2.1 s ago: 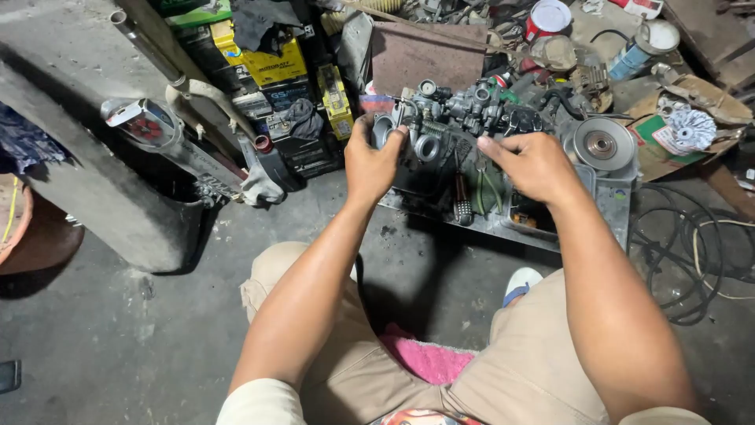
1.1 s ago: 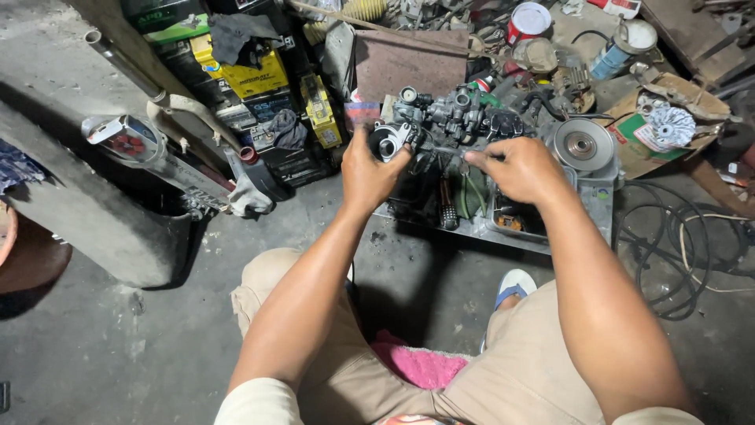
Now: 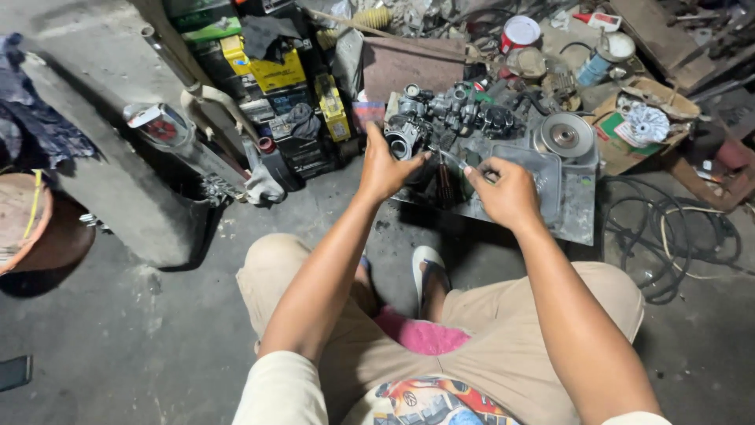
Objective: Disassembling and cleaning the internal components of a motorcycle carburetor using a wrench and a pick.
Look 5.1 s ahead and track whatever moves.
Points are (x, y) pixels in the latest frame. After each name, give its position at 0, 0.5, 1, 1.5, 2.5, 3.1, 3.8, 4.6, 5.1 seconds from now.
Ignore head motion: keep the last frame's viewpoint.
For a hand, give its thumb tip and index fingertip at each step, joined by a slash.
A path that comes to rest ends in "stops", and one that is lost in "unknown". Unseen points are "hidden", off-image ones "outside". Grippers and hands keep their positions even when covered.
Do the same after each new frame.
silver metal carburetor body: (403, 139) (402, 137) (403, 132) (404, 136) (409, 146) (416, 143) (420, 144) (418, 144) (414, 141)
toothbrush with green grip: (461, 165) (455, 165) (452, 166) (452, 180) (442, 204) (492, 135) (459, 112) (460, 141) (448, 154)
left hand: (430, 157)/(389, 126) (432, 148)/(391, 122) (429, 142)/(390, 116) (422, 146)/(390, 127) (418, 161)/(397, 141) (418, 162)/(401, 136) (423, 162)/(405, 134) (428, 166)/(407, 126) (421, 165)/(404, 123)
right hand: (471, 175)/(479, 176) (466, 179)/(470, 181) (461, 179)/(460, 184) (460, 198)/(464, 200) (439, 212)/(440, 217) (514, 146)/(512, 134) (480, 111)/(475, 98) (490, 140)/(489, 126) (463, 169)/(485, 165)

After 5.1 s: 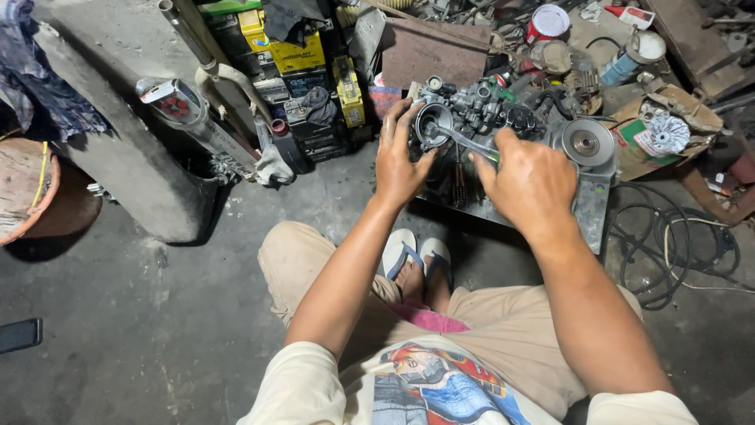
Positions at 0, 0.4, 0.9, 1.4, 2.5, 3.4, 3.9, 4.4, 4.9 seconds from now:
toothbrush with green grip: (468, 143) (468, 137) (471, 150) (466, 145) (468, 155) (500, 123) (453, 183) (446, 183) (447, 180)
left hand: (436, 152)/(423, 106) (438, 150)/(427, 106) (449, 155)/(433, 111) (455, 153)/(436, 111) (449, 157)/(433, 115) (441, 153)/(414, 118) (435, 152)/(402, 120) stops
right hand: (483, 159)/(506, 157) (485, 144)/(501, 142) (472, 166)/(489, 153) (480, 159)/(488, 159) (476, 169)/(483, 158) (515, 147)/(515, 146) (452, 192)/(457, 189) stops

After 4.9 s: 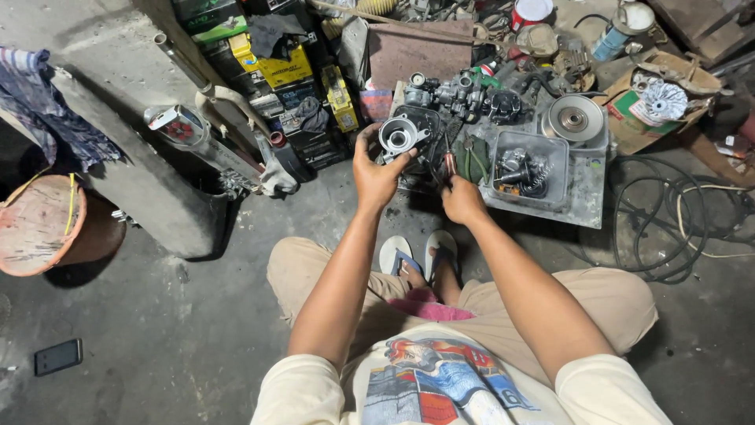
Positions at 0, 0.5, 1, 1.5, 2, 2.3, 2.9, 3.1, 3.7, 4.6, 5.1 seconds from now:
toothbrush with green grip: (439, 177) (479, 152) (459, 152) (445, 149) (444, 142) (445, 146) (448, 148) (446, 148) (457, 149) (469, 150) (465, 155)
left hand: (414, 151)/(379, 125) (417, 137)/(381, 116) (428, 143)/(389, 114) (428, 145)/(390, 115) (429, 150)/(395, 116) (432, 151)/(399, 118) (431, 151)/(400, 122) (434, 151)/(402, 120) (424, 145)/(391, 118) stops
right hand: (446, 190)/(450, 187) (481, 165)/(480, 157) (459, 166)/(460, 153) (455, 165)/(454, 155) (457, 162)/(454, 152) (458, 165)/(455, 155) (463, 166)/(461, 157) (460, 167)/(459, 156) (470, 165)/(470, 158) (486, 168)/(486, 159) (480, 173)/(481, 167)

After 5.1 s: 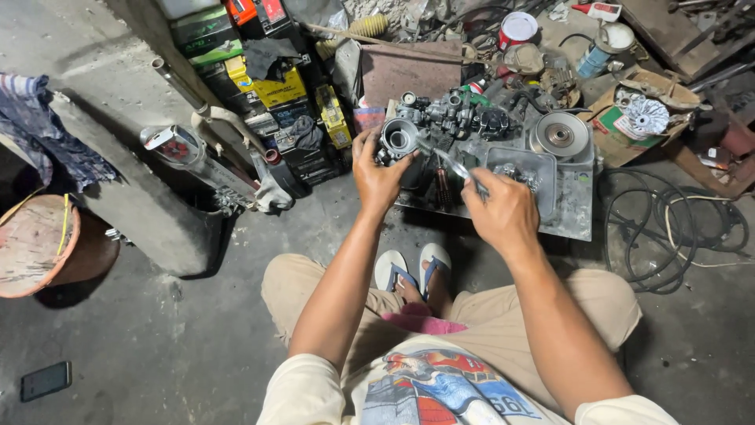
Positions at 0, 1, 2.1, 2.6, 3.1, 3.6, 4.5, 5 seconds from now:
toothbrush with green grip: (455, 166) (461, 155) (452, 149) (435, 171) (446, 146) (440, 168) (427, 153) (459, 158)
right hand: (470, 183)/(471, 178) (473, 173)/(474, 165) (465, 168)/(465, 159) (454, 189)/(455, 180) (460, 162)/(461, 155) (457, 186)/(459, 178) (444, 170)/(445, 162) (476, 175)/(480, 168)

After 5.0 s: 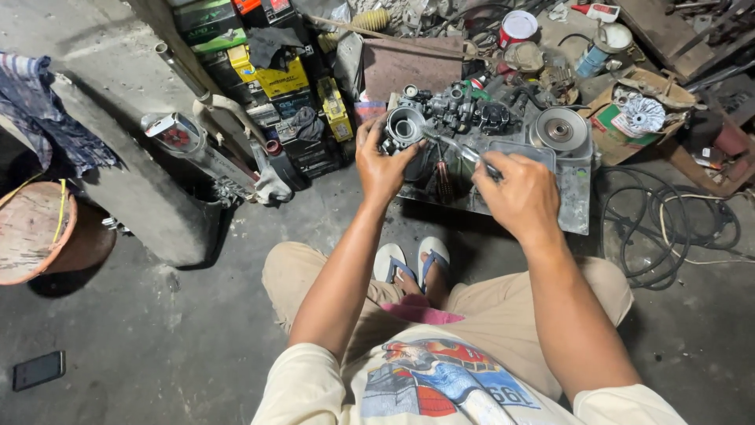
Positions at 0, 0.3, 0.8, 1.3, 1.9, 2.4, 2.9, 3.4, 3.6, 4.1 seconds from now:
toothbrush with green grip: (464, 151) (457, 140) (462, 152) (439, 154) (463, 143) (442, 159) (456, 142) stops
right hand: (480, 168)/(484, 161) (472, 158)/(474, 151) (475, 166)/(478, 159) (454, 173)/(457, 164) (474, 162)/(479, 154) (457, 171)/(460, 166) (470, 160)/(473, 152) (468, 161)/(470, 151) (466, 167)/(472, 161) (471, 164)/(474, 156)

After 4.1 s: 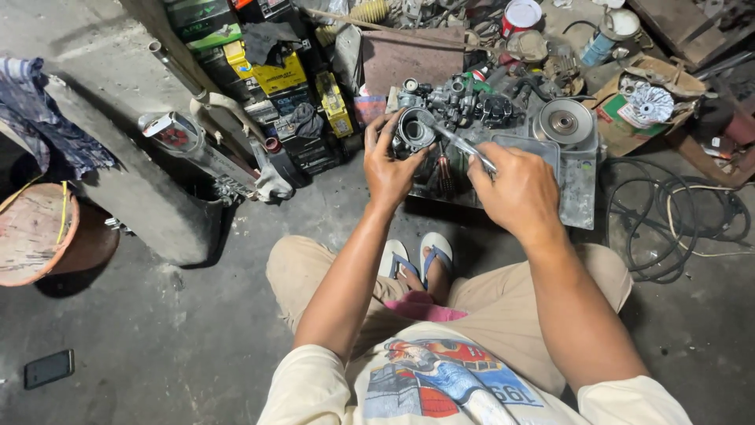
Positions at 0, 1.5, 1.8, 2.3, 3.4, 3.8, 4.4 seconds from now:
silver metal carburetor body: (414, 131) (433, 137) (418, 124) (419, 118) (419, 121) stops
toothbrush with green grip: (461, 143) (469, 145) (455, 140) (471, 122) (482, 148) stops
left hand: (435, 147)/(404, 110) (442, 161)/(427, 116) (437, 142)/(407, 106) (438, 133)/(402, 101) (412, 105)/(406, 121) (403, 107)/(394, 123) (403, 113)/(392, 128)
right hand: (475, 160)/(479, 153) (486, 159)/(492, 152) (465, 159)/(473, 159) (481, 146)/(481, 138) (485, 156)/(487, 149) stops

